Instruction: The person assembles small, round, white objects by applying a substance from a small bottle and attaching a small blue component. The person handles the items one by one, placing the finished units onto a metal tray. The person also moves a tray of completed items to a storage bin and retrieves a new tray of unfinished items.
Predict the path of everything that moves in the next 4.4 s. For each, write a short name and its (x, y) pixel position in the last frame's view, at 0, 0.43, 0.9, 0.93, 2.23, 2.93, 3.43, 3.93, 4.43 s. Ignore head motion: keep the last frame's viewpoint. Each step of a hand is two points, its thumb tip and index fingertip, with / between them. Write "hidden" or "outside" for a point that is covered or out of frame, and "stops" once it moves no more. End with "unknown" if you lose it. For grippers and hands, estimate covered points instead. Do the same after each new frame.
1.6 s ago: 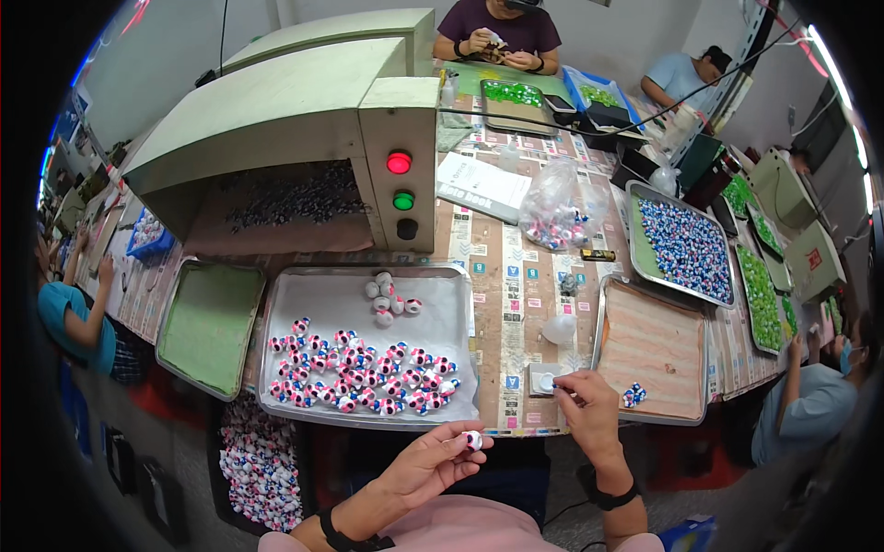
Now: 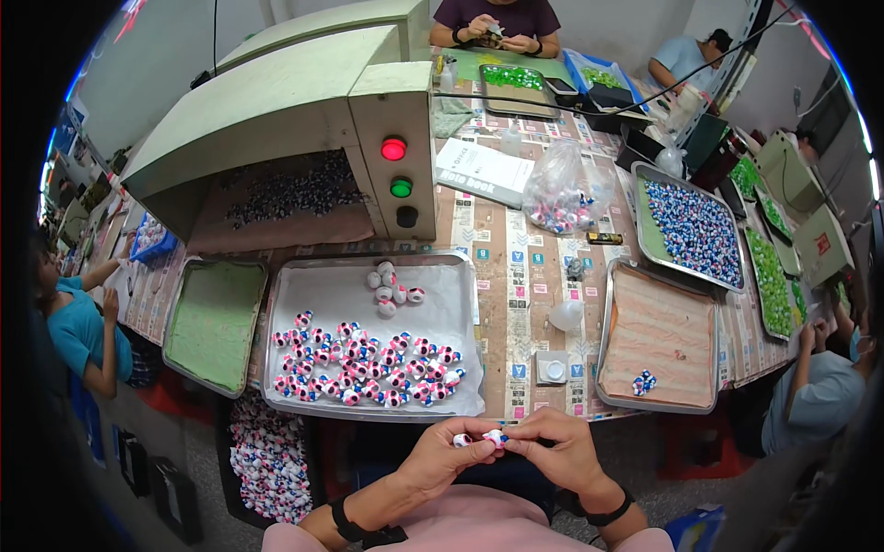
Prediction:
white and pink toy head: (493, 439) (444, 414) hidden hidden hidden hidden hidden hidden hidden
small blue toy body: (504, 439) (457, 415) hidden hidden hidden hidden hidden hidden hidden
white and pink toy head: (461, 440) (410, 417) (331, 389) (331, 387) (485, 430) (499, 426) (500, 432) (442, 397) hidden
small blue toy body: hidden hidden (644, 372) (644, 372) (557, 371) (521, 422) (511, 431) (456, 394) hidden
left hand: (490, 442)/(498, 430) (441, 417)/(443, 406) (357, 383)/(353, 365) (357, 385)/(351, 365) (475, 433)/(493, 414) (491, 430)/(504, 415) (495, 437)/(506, 421) (446, 408)/(445, 388) (385, 331)/(386, 297)
right hand: (510, 444)/(508, 431) (554, 416)/(556, 396) (647, 378)/(647, 367) (647, 377)/(647, 366) (563, 376)/(563, 366) (529, 427)/(529, 413) (519, 436)/(518, 422) (543, 420)/(545, 403) (607, 400)/(609, 390)

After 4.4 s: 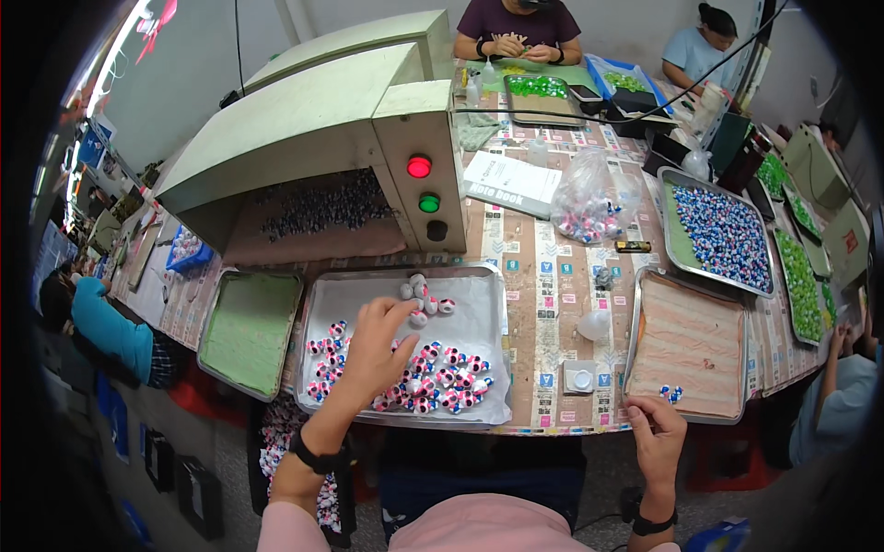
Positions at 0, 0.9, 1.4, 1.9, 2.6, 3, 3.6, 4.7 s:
white and pink toy head: hidden hidden (379, 286) (493, 399) (508, 445) (518, 448) (522, 435) hidden
small blue toy body: hidden hidden (679, 386) (610, 402) (585, 383) (584, 387) (539, 434) hidden
white and pink toy head: hidden hidden (376, 303) (484, 419) hidden hidden hidden hidden
white and pink toy head: hidden hidden (374, 318) (474, 434) hidden hidden hidden hidden
white and pink toy head: hidden hidden (361, 330) (458, 439) (475, 468) (479, 469) (486, 470) hidden
left hand: (415, 341)/(416, 308) (426, 302)/(440, 287) (371, 288)/(388, 278) (475, 396)/(497, 380) (499, 431)/(521, 434) (507, 442)/(524, 436) (512, 436)/(523, 425) (414, 390)/(410, 373)
right hand: (631, 410)/(633, 400) (682, 402)/(686, 390) (681, 393)/(682, 381) (611, 409)/(611, 396) (589, 385)/(590, 377) (588, 392)/(588, 381) (542, 441)/(544, 424) (666, 396)/(671, 384)

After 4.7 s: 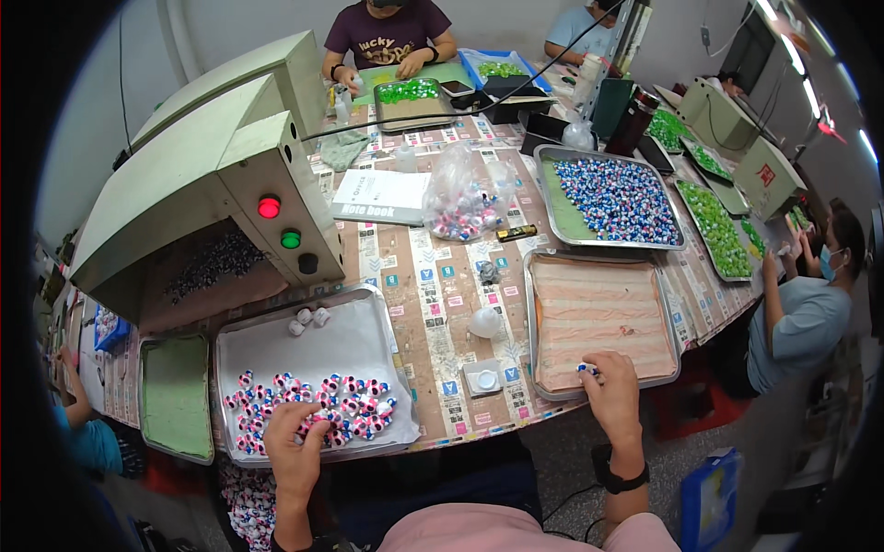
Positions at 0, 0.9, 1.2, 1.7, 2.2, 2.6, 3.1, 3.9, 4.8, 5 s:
white and pink toy head: hidden (412, 439) (423, 447) (443, 443) (446, 446) (445, 450) (386, 442) hidden hidden hidden
small blue toy body: (593, 370) (500, 386) (491, 380) (473, 413) (458, 442) (455, 445) (400, 438) hidden hidden hidden
white and pink toy head: hidden (400, 458) (403, 454) (422, 450) (423, 452) (421, 456) (356, 447) hidden (416, 452) (425, 446)
white and pink toy head: hidden (389, 477) (400, 481) (418, 478) hidden hidden hidden hidden (409, 469) (410, 468)
left hand: (325, 426)/(316, 410) (400, 439)/(418, 423) (413, 448)/(428, 429) (434, 450)/(442, 432) (441, 455)/(442, 437) (442, 458)/(441, 443) (386, 448)/(378, 434) (335, 419)/(336, 398) (410, 453)/(425, 433) (415, 449)/(432, 430)
right hand: (587, 373)/(589, 360) (507, 392)/(502, 382) (497, 383)/(494, 374) (482, 419)/(475, 404) (462, 446)/(455, 431) (460, 451)/(452, 436) (506, 420)/(504, 403) (599, 366)/(597, 353) (509, 409)/(501, 394) (513, 407)/(509, 394)

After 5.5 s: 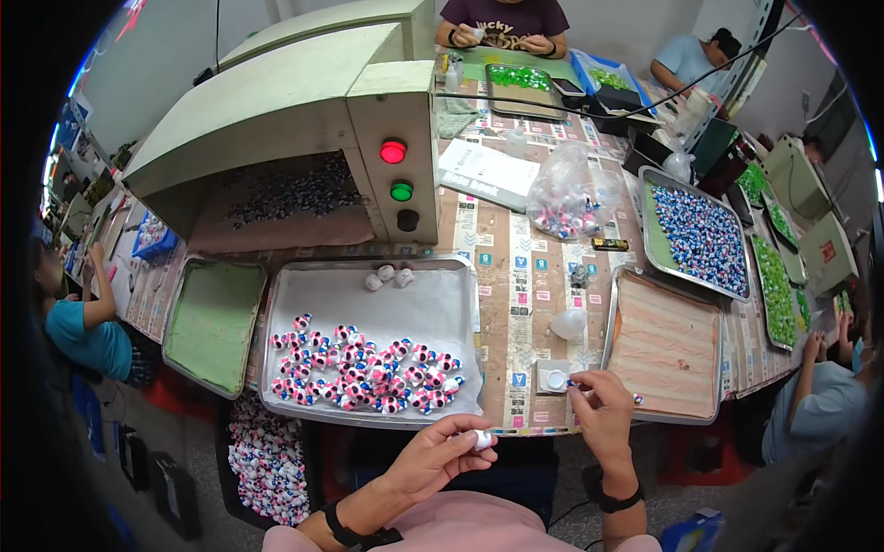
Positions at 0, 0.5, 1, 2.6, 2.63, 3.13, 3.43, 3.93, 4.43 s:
small blue toy body: (570, 384) (559, 383) (509, 438) hidden hidden hidden hidden hidden hidden
white and pink toy head: (461, 446) (463, 442) (465, 443) (455, 420) (459, 421) (472, 436) (481, 439) (489, 439) (498, 436)
small blue toy body: (638, 399) (638, 399) (638, 399) (587, 399) (582, 401) (563, 384) (561, 379) (557, 383) (513, 438)
left hand: (470, 438)/(487, 420) (480, 442)/(495, 423) (488, 445)/(495, 431) (458, 431)/(472, 412) (461, 431)/(476, 413) (469, 443)/(485, 426) (477, 445)/(492, 426) (484, 446)/(496, 427) (491, 445)/(500, 423)
right hand: (575, 390)/(576, 379) (564, 391)/(564, 381) (515, 446)/(515, 431) (592, 406)/(592, 393) (586, 407)/(586, 394) (568, 389)/(567, 377) (563, 383)/(563, 375) (562, 389)/(561, 381) (522, 444)/(520, 431)

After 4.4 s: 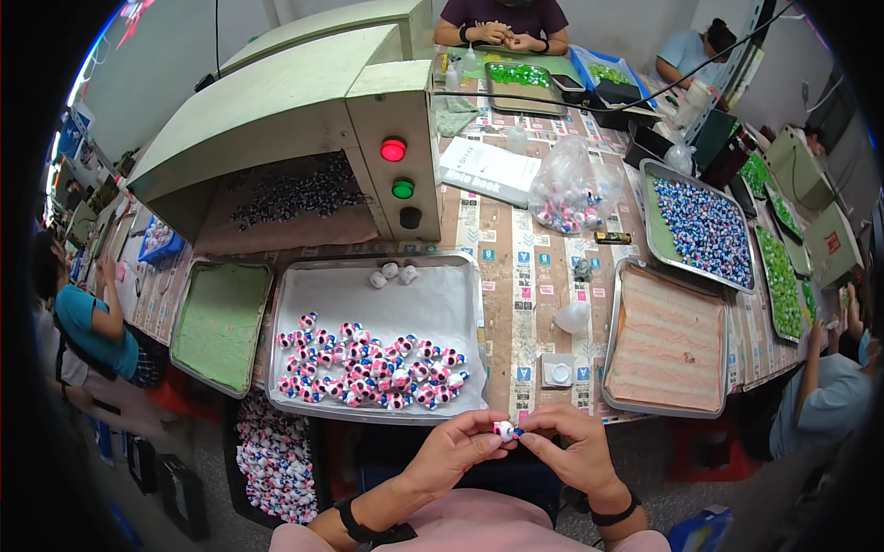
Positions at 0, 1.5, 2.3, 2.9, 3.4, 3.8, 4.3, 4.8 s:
handful of blue toy bodies: hidden hidden hidden (310, 221) (558, 400) (629, 366) stops
left hand: (496, 439)/(505, 417) (331, 255)/(320, 223) (348, 205)/(344, 199) (300, 206)/(315, 203) (564, 374)/(575, 371) (630, 372)/(637, 355) (613, 373)/(631, 349) (381, 311)/(382, 284)
right hand: (527, 438)/(524, 425) (533, 439)/(531, 431) (527, 433)/(525, 422) (541, 455)/(539, 444) (550, 474)/(550, 464) (592, 480)/(594, 471) (649, 418)/(654, 410) (650, 372)/(652, 360)

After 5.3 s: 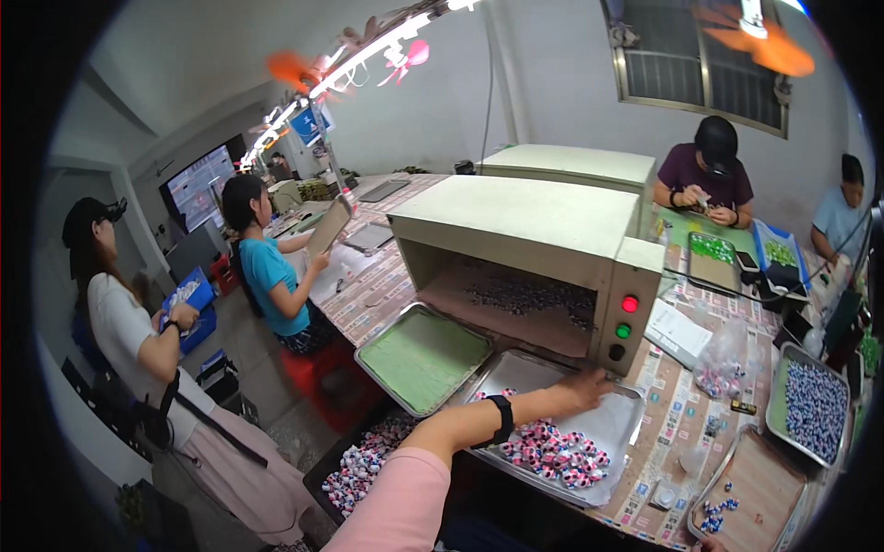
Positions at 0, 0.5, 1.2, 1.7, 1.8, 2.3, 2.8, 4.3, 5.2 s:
white and pink toy head: hidden hidden (585, 496) (586, 510) (587, 510) (593, 515) (594, 517) hidden hidden
small blue toy body: hidden hidden (675, 515) (671, 502) (670, 502) (611, 517) (606, 518) hidden hidden
pair of white and pink toy heads: hidden hidden (560, 508) (567, 508) (569, 508) (577, 510) (574, 511) (535, 464) (593, 517)
small blue toy body: hidden hidden hidden hidden hidden hidden hidden (712, 516) (671, 521)
left hand: (598, 403)/(611, 389) (597, 375)/(599, 377) (580, 483)/(596, 490) (579, 507)/(593, 504) (580, 507)/(597, 504) (585, 510)/(600, 507) (586, 516)/(596, 512) (544, 455)/(558, 448) (592, 507)/(606, 509)
right hand: (699, 548)/(708, 539) (688, 538)/(695, 527) (674, 521)/(679, 514) (669, 506)/(673, 500) (668, 506)/(672, 499) (613, 523)/(617, 510) (605, 524)/(612, 511) (712, 521)/(717, 512) (667, 527)/(675, 513)

